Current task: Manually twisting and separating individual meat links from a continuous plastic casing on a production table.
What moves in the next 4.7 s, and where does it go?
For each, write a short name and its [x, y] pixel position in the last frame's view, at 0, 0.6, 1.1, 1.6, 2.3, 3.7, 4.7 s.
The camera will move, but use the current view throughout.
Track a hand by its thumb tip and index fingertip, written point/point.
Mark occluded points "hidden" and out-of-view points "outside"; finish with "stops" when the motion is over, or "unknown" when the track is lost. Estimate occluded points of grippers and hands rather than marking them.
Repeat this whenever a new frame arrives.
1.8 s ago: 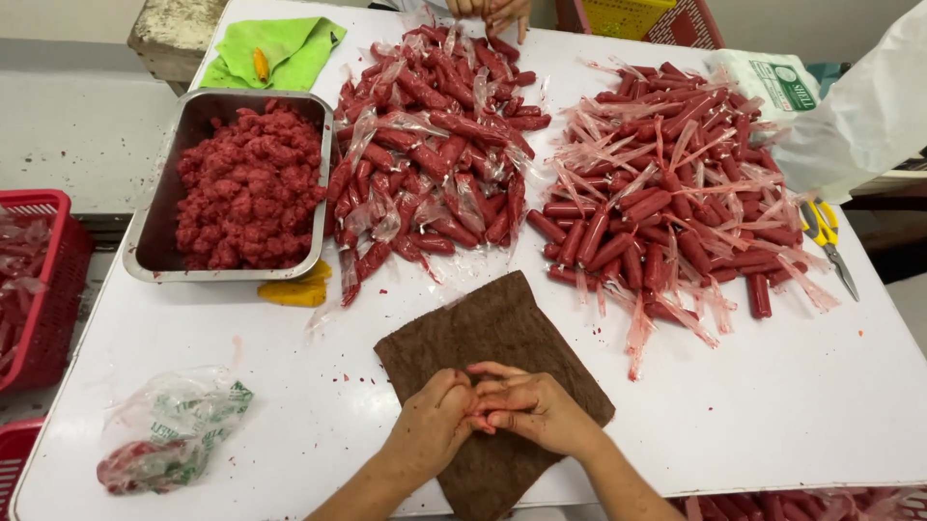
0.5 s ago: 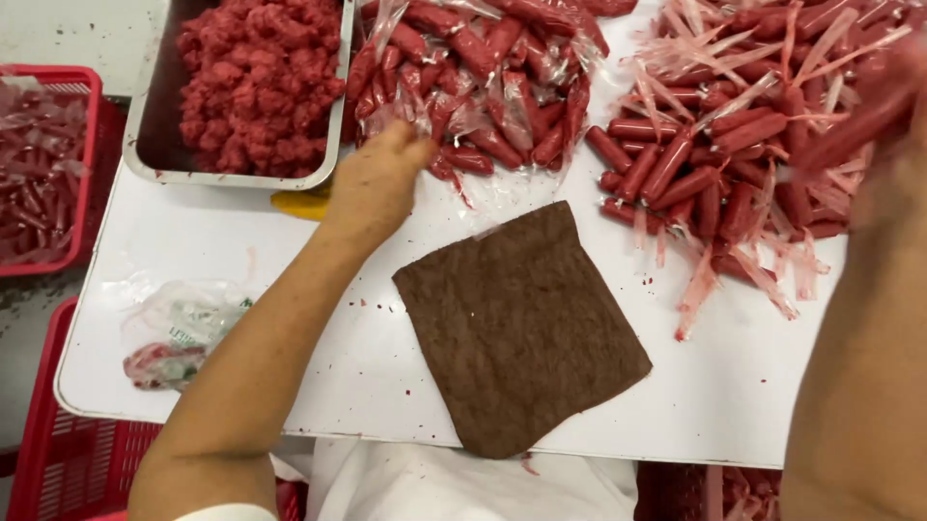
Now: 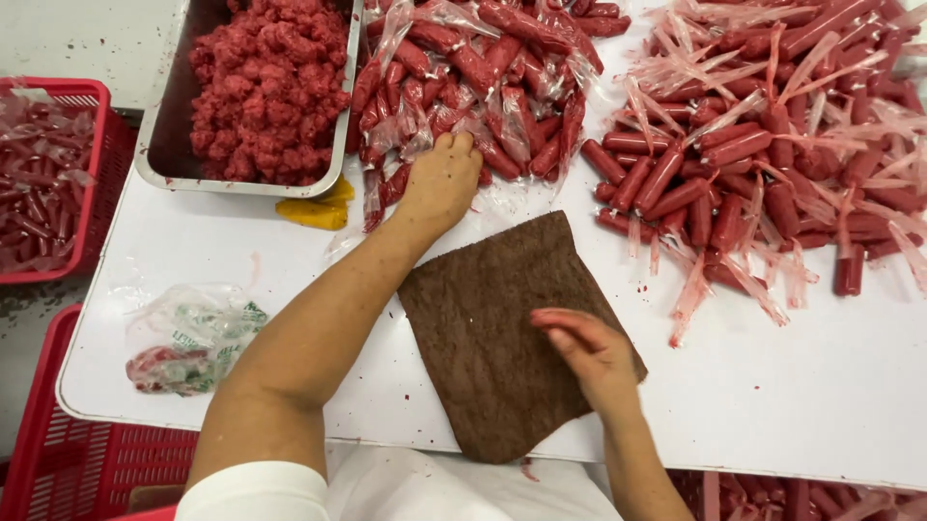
red sausage in plastic casing: hidden hidden [440, 186] [466, 281] [394, 255] [432, 380] [194, 456]
red sausage in plastic casing: hidden hidden hidden [479, 251] [484, 217] stops
left hand: [470, 185]/[471, 163] [432, 184]/[434, 175] [448, 193]/[451, 180] [404, 264]/[404, 255] [375, 263]/[364, 254] [429, 381]/[424, 384] [202, 482]/[244, 472]
right hand: [551, 331]/[541, 319] [469, 362]/[456, 349] [488, 342]/[474, 327] [500, 296]/[536, 211] [474, 271]/[431, 229] [447, 361]/[472, 354] [271, 4]/outside

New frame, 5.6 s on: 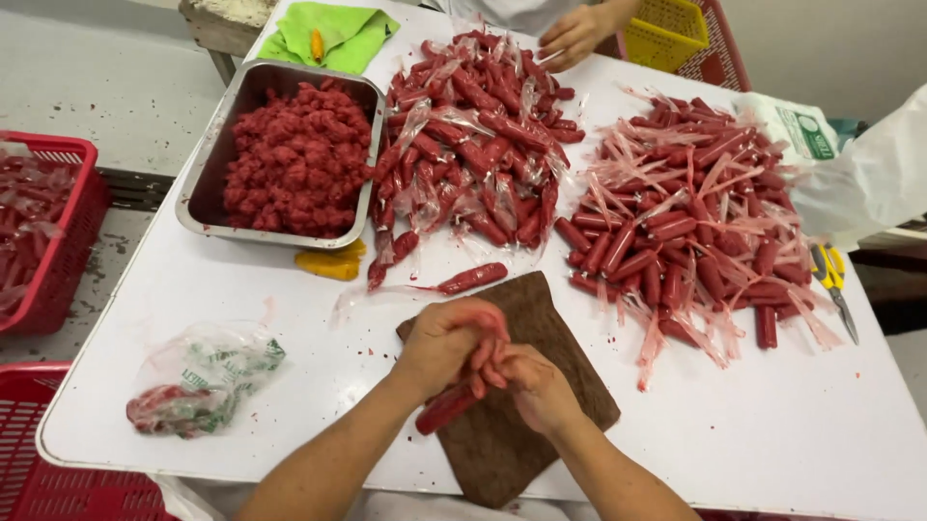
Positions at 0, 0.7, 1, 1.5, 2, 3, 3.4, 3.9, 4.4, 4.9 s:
red sausage in plastic casing: [449, 407] [500, 403] [500, 411] [534, 505] [510, 382] [525, 417] [552, 383] hidden hidden hidden
red sausage in plastic casing: [472, 278] [472, 278] [472, 278] [472, 278] [472, 278] [472, 278] [472, 278] [481, 285] [479, 381] [487, 419]
left hand: [496, 323]/[507, 345] [462, 450]/[478, 476] [486, 468]/[499, 486] [503, 467]/[504, 478] [525, 418]/[525, 424] [517, 406]/[524, 405] [511, 319]/[518, 316] [440, 296]/[443, 292] [508, 332]/[521, 329] [544, 333]/[544, 347]
right hand: [495, 373]/[503, 384] [470, 449]/[465, 442] [481, 465]/[475, 453] [572, 499]/[572, 508] [544, 399]/[538, 415] [512, 414]/[525, 407] [561, 344]/[554, 349] [516, 321]/[523, 277] [492, 345]/[487, 336] [495, 403]/[487, 420]

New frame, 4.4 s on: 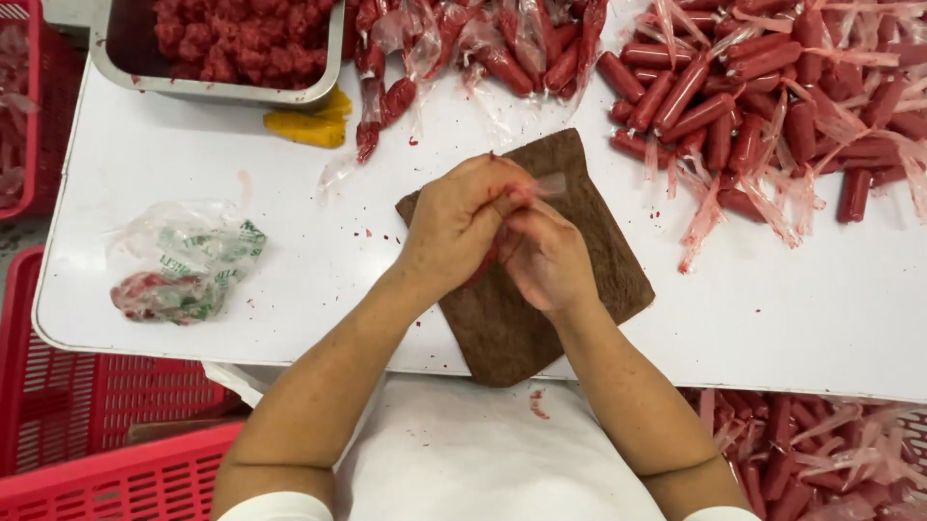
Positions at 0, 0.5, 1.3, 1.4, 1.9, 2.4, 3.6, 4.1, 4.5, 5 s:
red sausage in plastic casing: [490, 253] [497, 296] [465, 269] [456, 272] [495, 271] [486, 291] [502, 238] [517, 312] [518, 284] [522, 288]
left hand: [522, 193]/[539, 189] [570, 192]/[568, 211] [382, 277]/[400, 266] [428, 320]/[449, 340] [504, 239]/[523, 238] [387, 322]/[410, 275] [526, 277]/[523, 298] [536, 360]/[516, 303] [532, 326]/[518, 294] [516, 314]/[508, 286]
right hand: [504, 211]/[498, 200] [507, 278]/[496, 297] [459, 305]/[450, 302] [451, 322]/[440, 316] [507, 265]/[480, 257] [481, 290]/[477, 292] [526, 260]/[524, 259] [524, 312]/[516, 325] [516, 299]/[518, 287] [519, 288]/[536, 267]

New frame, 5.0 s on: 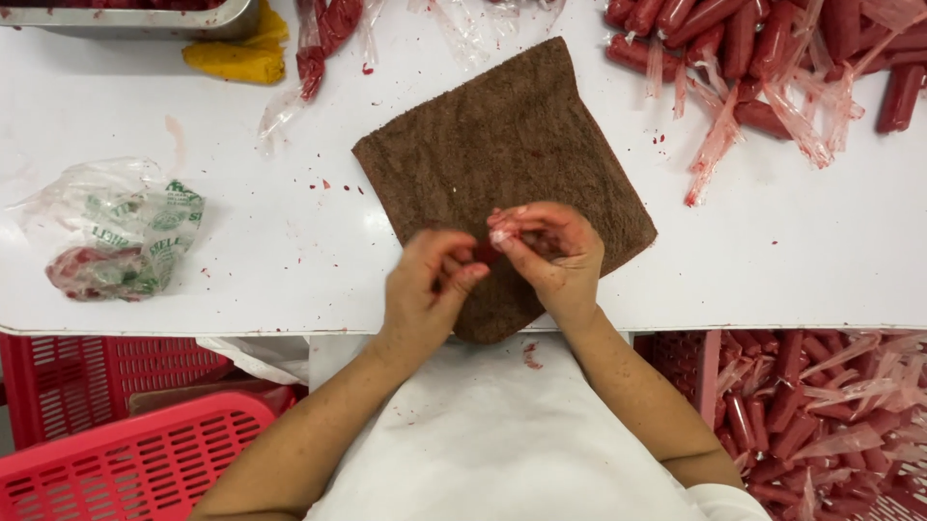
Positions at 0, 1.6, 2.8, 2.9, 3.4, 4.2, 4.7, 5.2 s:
red sausage in plastic casing: [330, 33] [330, 33] [430, 206] [443, 194] [467, 250] [464, 227] [501, 237] [503, 224]
left hand: [496, 271]/[486, 240] [289, 153]/[285, 110] [405, 92]/[441, 128] [421, 86]/[453, 128] [360, 255]/[421, 237] [513, 250]/[511, 250] [483, 228]/[471, 229] [511, 268]/[496, 222]

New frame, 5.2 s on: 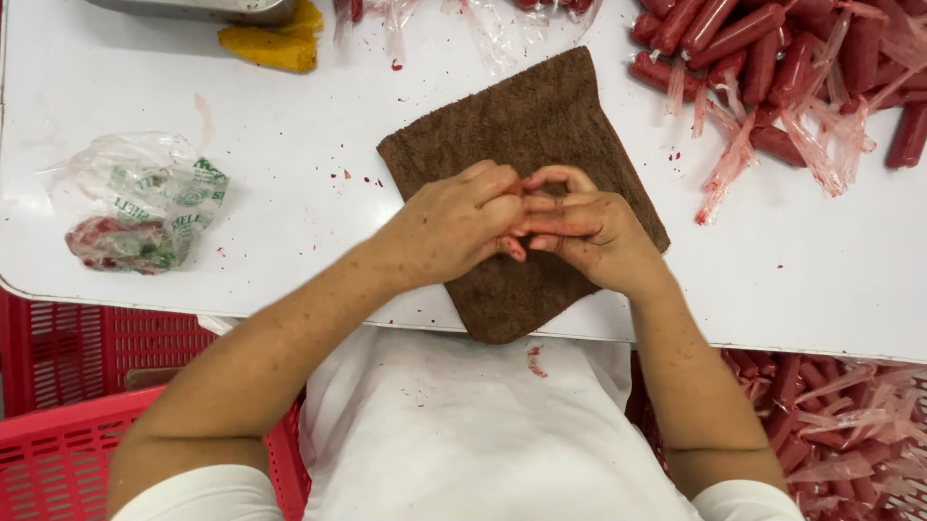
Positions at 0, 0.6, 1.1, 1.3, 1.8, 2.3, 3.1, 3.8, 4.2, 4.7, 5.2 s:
red sausage in plastic casing: [521, 224] [531, 190] [545, 192] [547, 206] [532, 252] [802, 22] [725, 115] stops
red sausage in plastic casing: hidden hidden hidden hidden hidden hidden [468, 167] [380, 171] [318, 220] [168, 306] [337, 263]
left hand: [528, 267]/[516, 221] [516, 219]/[514, 210] [501, 215]/[503, 203] [510, 217]/[510, 192] [530, 229]/[528, 244] unknown
right hand: [524, 243]/[515, 224] [524, 195]/[527, 189] [516, 209]/[549, 185] [511, 214]/[539, 182] [514, 238]/[493, 206] [779, 11]/outside [505, 199]/[485, 113] [370, 183]/[372, 170] [349, 182]/[349, 168] outside [389, 151]/[403, 193]

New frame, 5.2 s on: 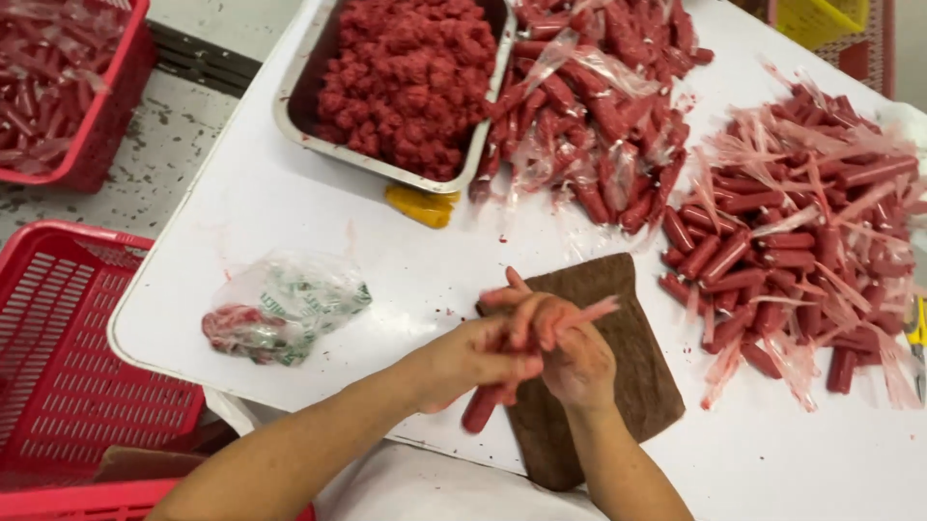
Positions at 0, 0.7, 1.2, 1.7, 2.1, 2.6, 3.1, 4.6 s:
red sausage in plastic casing: [485, 401] [652, 415] [567, 389] [581, 460] [626, 356] [618, 417] [614, 410] [829, 344]
left hand: [538, 371]/[527, 358] [676, 403]/[667, 407] [532, 443]/[538, 463] [583, 433]/[591, 431] [614, 396]/[607, 413] [623, 462]/[612, 412] [605, 429]/[590, 397] [712, 278]/[723, 243]
right hand: [565, 332]/[548, 356] [633, 405]/[612, 407] [530, 442]/[523, 433] [620, 442]/[617, 440] [633, 392]/[617, 389] [607, 426]/[599, 429] [603, 414]/[597, 402] [744, 301]/[730, 297]

